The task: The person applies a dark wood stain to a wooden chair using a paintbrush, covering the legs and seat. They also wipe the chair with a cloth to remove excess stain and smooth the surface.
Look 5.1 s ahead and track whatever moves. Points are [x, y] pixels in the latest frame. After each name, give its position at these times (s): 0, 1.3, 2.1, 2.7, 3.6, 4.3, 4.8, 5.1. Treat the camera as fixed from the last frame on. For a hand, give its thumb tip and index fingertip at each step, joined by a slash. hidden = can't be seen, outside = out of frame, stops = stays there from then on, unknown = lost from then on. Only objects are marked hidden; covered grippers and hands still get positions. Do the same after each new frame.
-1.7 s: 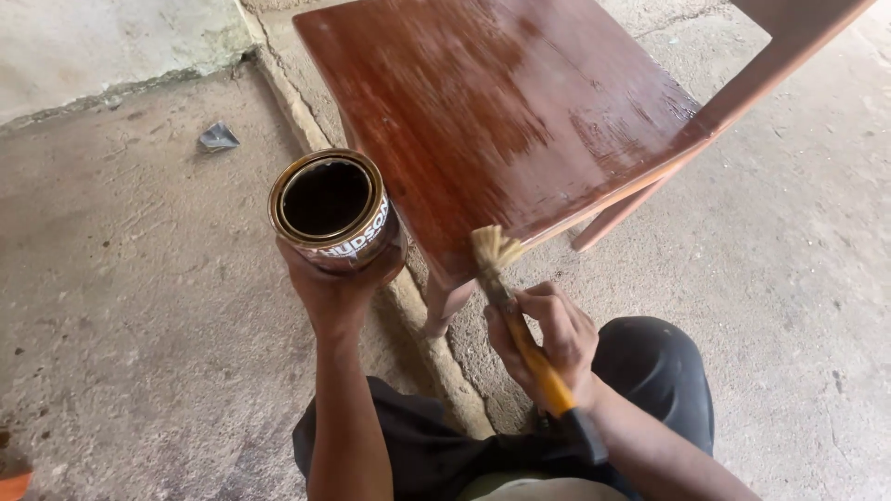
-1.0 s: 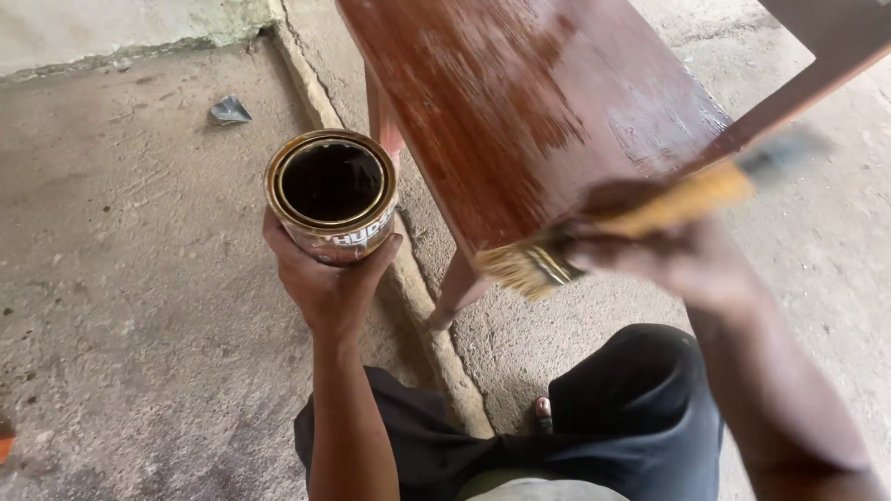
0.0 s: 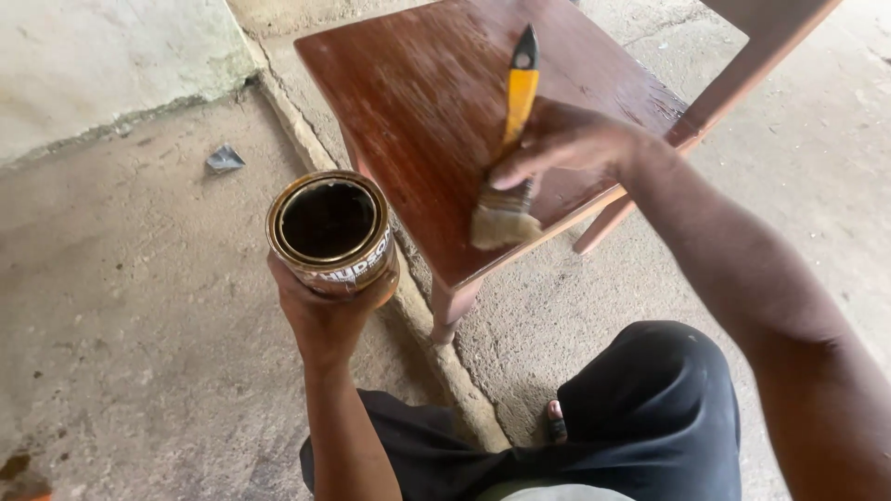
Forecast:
open tin of wood stain: [331, 234] [349, 223] [346, 224] [344, 224] [356, 224] [337, 246] [331, 236] [345, 232]
yellow-handled paintbrush: [514, 139] [518, 147] [517, 102] [587, 102] [659, 60] [353, 218] [387, 233] [345, 168]
left hand: [388, 274]/[297, 227] [405, 262]/[319, 207] [402, 260]/[320, 210] [399, 259]/[325, 209] [402, 257]/[303, 213] [389, 268]/[266, 232] [386, 263]/[270, 225] [382, 257]/[276, 225]
right hand: [501, 184]/[497, 167] [504, 156]/[502, 146] [500, 111]/[497, 101] [563, 136]/[561, 137] [608, 95]/[600, 81] [358, 242]/[338, 155] [398, 232]/[363, 238] [354, 203]/[359, 190]

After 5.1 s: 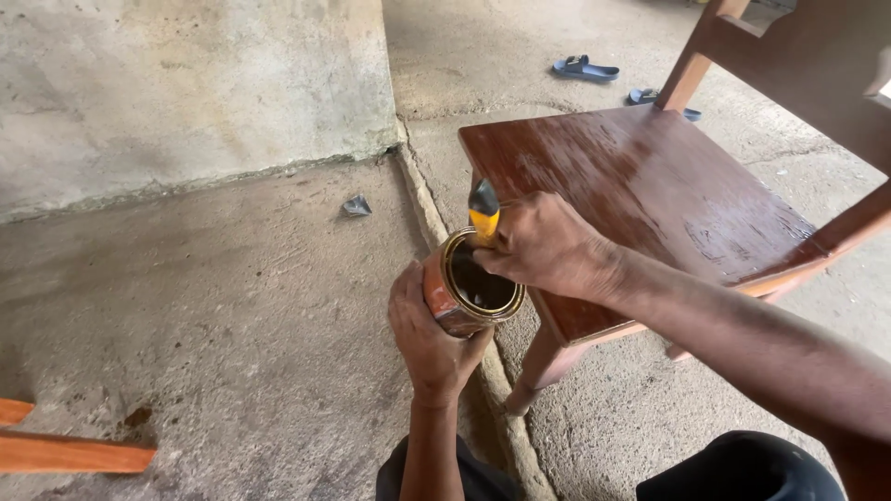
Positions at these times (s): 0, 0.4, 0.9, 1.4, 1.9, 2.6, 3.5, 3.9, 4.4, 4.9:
open tin of wood stain: [471, 283] [462, 267] [482, 277] [439, 273] [459, 265] [456, 275] [453, 272] stops
yellow-handled paintbrush: [483, 230] [460, 302] [563, 190] [714, 197] [741, 217] [665, 141] [686, 131] [807, 222] [680, 125] [778, 181]
left hand: [496, 310]/[419, 266] [502, 318]/[437, 262] [523, 303]/[436, 260] [487, 304]/[425, 254] [503, 300]/[463, 251] [497, 312]/[461, 267] [494, 312]/[463, 267] [500, 310]/[468, 265] [496, 309]/[460, 267] [504, 305]/[468, 266]
right hand: [484, 259]/[490, 249] [500, 270]/[484, 265] [560, 230]/[571, 235] [702, 218]/[688, 216] [714, 243]/[711, 239] [647, 162]/[643, 155] [667, 157]/[666, 147] [773, 247]/[764, 242] [654, 146]/[653, 140] [751, 215]/[739, 205]

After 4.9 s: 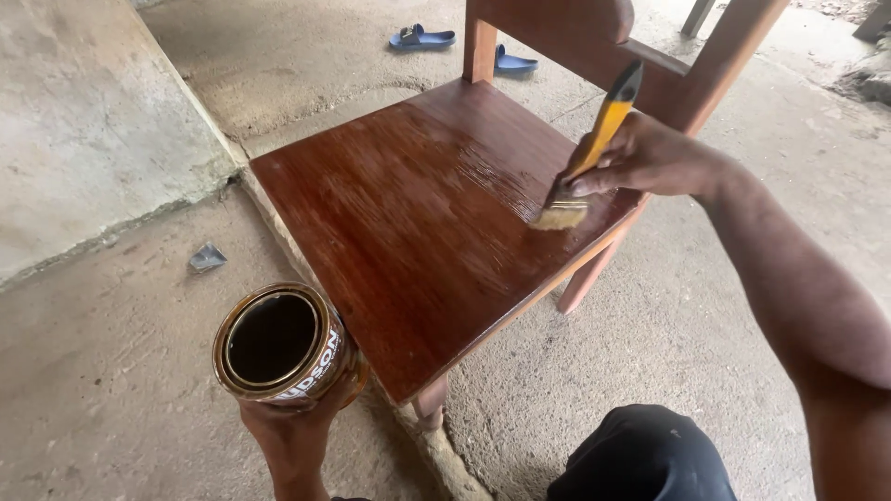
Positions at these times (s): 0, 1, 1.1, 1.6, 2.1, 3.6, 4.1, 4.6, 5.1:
yellow-handled paintbrush: [590, 150] [539, 171] [494, 159] [511, 189] [500, 145] [593, 146] [604, 204] [653, 274] [727, 258]
left hand: [353, 369]/[297, 339] [352, 374]/[275, 340] stops
right hand: [577, 191]/[565, 181] [528, 201]/[523, 199] [485, 187]/[483, 190] [499, 218]/[492, 212] [487, 179]/[480, 170] [570, 172]/[571, 163] [588, 211]/[587, 214] [630, 272]/[631, 273] [680, 249]/[681, 247]

